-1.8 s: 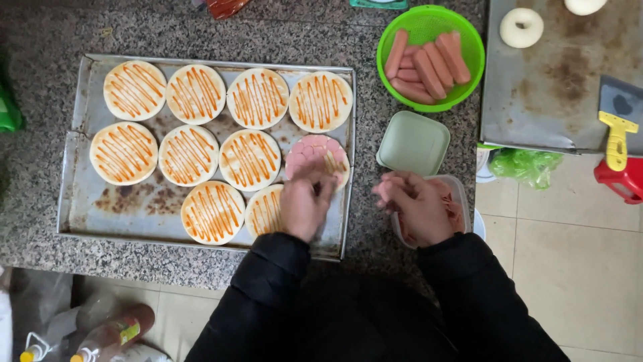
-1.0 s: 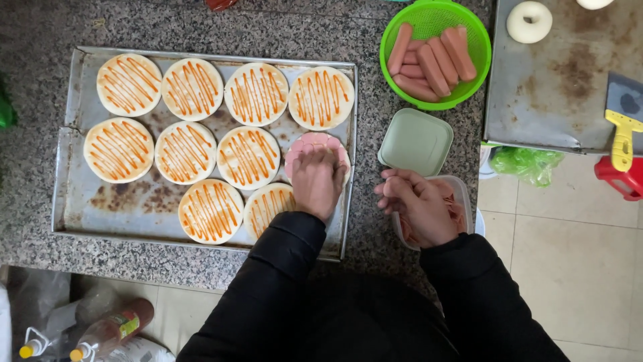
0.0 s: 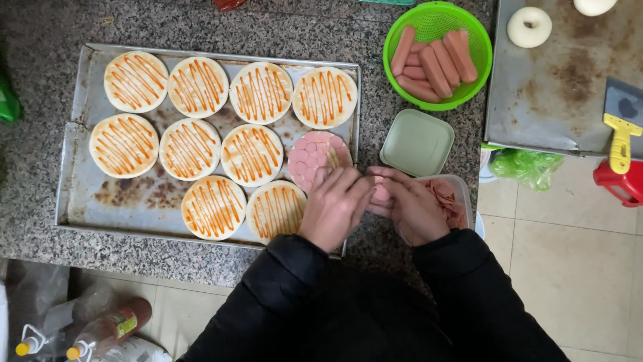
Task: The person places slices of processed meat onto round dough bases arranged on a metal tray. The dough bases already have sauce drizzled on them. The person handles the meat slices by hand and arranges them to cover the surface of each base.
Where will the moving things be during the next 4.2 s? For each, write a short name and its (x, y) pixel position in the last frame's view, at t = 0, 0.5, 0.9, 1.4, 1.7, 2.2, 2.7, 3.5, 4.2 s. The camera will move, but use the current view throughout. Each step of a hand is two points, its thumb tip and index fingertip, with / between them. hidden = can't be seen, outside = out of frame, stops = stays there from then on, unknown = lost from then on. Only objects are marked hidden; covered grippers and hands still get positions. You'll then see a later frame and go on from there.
handful of pink sausage slices: (380, 190) (381, 187) (384, 182) (381, 182) (372, 189) (373, 189) (368, 187) (363, 192) (370, 180)
left hand: (374, 190)/(368, 191) (336, 170)/(335, 174) (344, 180)/(336, 183) (343, 175)/(332, 177) (363, 190)/(359, 188) (331, 184)/(327, 187) (332, 185)/(324, 177) (356, 191)/(357, 182) (323, 156)/(322, 163)
right hand: (381, 181)/(371, 168) (387, 177)/(374, 169) (386, 180)/(379, 167) (385, 176)/(378, 174) (374, 183)/(369, 179) (374, 183)/(372, 182) (372, 189)/(366, 182) (366, 186)/(359, 184) (376, 175)/(369, 173)

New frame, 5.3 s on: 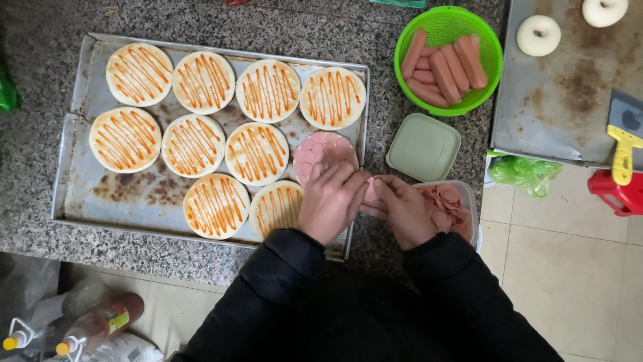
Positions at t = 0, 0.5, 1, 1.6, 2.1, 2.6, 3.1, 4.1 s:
handful of pink sausage slices: (372, 191) (371, 191) (371, 190) (364, 191) (360, 191) (359, 199) (358, 204) (344, 230)
left hand: (369, 184)/(369, 178) (365, 189)/(363, 187) (360, 188)/(360, 187) (342, 163)/(338, 163) (339, 159)/(331, 156) (353, 191)/(350, 189) (341, 175)/(337, 174) (338, 234)/(333, 231)
right hand: (376, 181)/(368, 182) (376, 177)/(367, 183) (375, 176)/(369, 185) (368, 188)/(365, 186) (365, 188)/(360, 184) (361, 191)/(357, 188) (361, 192)/(352, 193) (344, 226)/(338, 220)

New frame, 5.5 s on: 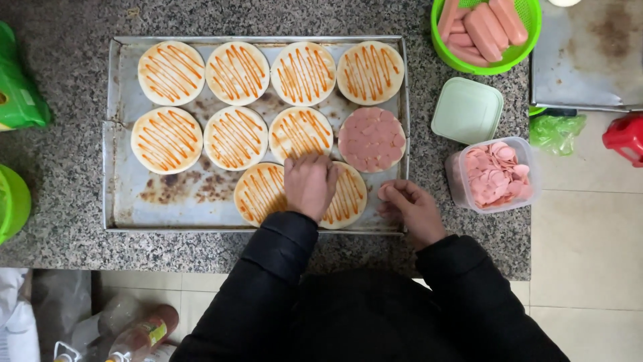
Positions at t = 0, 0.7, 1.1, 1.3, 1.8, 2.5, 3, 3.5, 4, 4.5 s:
handful of pink sausage slices: (386, 191) (369, 194) (362, 193) (369, 193) (373, 196) (362, 197) hidden hidden hidden hidden
left hand: (336, 168)/(330, 170) (359, 187)/(352, 186) (357, 197)/(350, 197) (317, 180)/(315, 184) (336, 178)/(328, 178) (360, 197)/(353, 195) (337, 196)/(333, 197) (336, 192)/(327, 193) (337, 188)/(326, 195) (374, 200)/(362, 211)
right hand: (386, 188)/(382, 189) (375, 189)/(369, 191) (371, 189)/(361, 193) (376, 188)/(365, 193) (381, 190)/(369, 197) (369, 194)/(360, 197) (372, 194)/(360, 197) (375, 197)/(363, 200) (405, 188)/(395, 189) (491, 164)/(503, 157)

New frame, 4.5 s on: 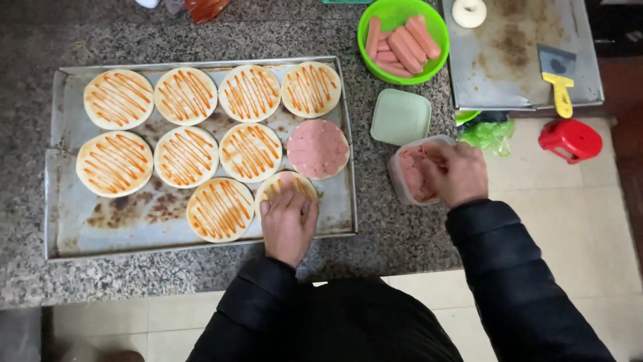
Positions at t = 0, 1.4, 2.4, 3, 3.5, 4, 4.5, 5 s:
handful of pink sausage slices: hidden (327, 204) (327, 208) (325, 209) (312, 214) (319, 211) (318, 213) (310, 211)
left hand: (317, 201)/(307, 213) (325, 209)/(322, 203) (289, 211)/(283, 215) (285, 208)/(276, 212) (307, 222)/(303, 218) (278, 220)/(273, 225) (288, 225)/(281, 229) (294, 217)/(288, 216)
right hand: (424, 160)/(433, 153) (331, 200)/(326, 194) (322, 210)/(314, 204) (322, 207)/(319, 208) (314, 208)/(312, 212) (320, 205)/(315, 211) (321, 207)/(315, 213) (312, 204)/(308, 211)

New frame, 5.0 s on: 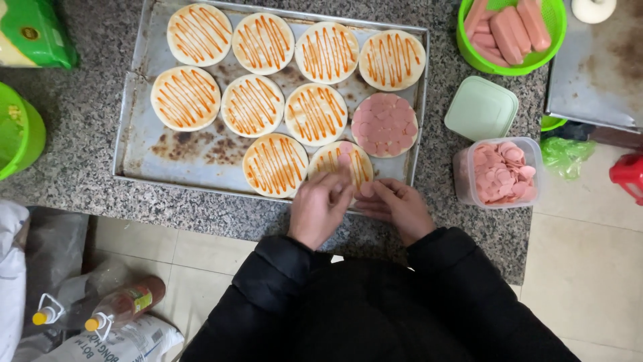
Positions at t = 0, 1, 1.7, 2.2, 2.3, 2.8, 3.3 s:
handful of pink sausage slices: (367, 189) (371, 159) (359, 162) (359, 174) (358, 174) hidden hidden
left hand: (352, 191)/(345, 189) (337, 150)/(331, 153) (349, 153)/(343, 154) (314, 157)/(312, 159) (322, 158)/(320, 160) (320, 151)/(313, 154) (318, 155)/(317, 152)
right hand: (372, 183)/(364, 188) (374, 152)/(367, 161) (364, 157)/(358, 161) (357, 172)/(351, 171) (357, 172)/(351, 173) (363, 170)/(354, 174) (367, 169)/(358, 172)

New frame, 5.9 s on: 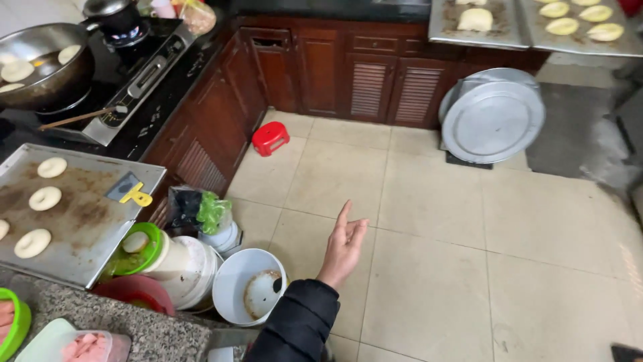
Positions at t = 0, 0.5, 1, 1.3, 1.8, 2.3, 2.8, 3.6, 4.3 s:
black stove knob: (175, 46) (175, 46) (175, 46) (175, 46) (173, 50) (174, 55) (172, 60) (167, 34) (167, 34)
steel pot lid: (106, 4) (106, 4) (106, 4) (106, 4) (106, 4) (106, 4) (106, 4) (106, 5) outside
left hand: (362, 223)/(346, 201) (304, 129)/(304, 128) (241, 65)/(240, 71) (200, 50)/(201, 58) (176, 49)/(186, 63) (174, 57)/(184, 57) (173, 65)/(183, 63) (153, 50)/(162, 49) (165, 49)/(173, 50)

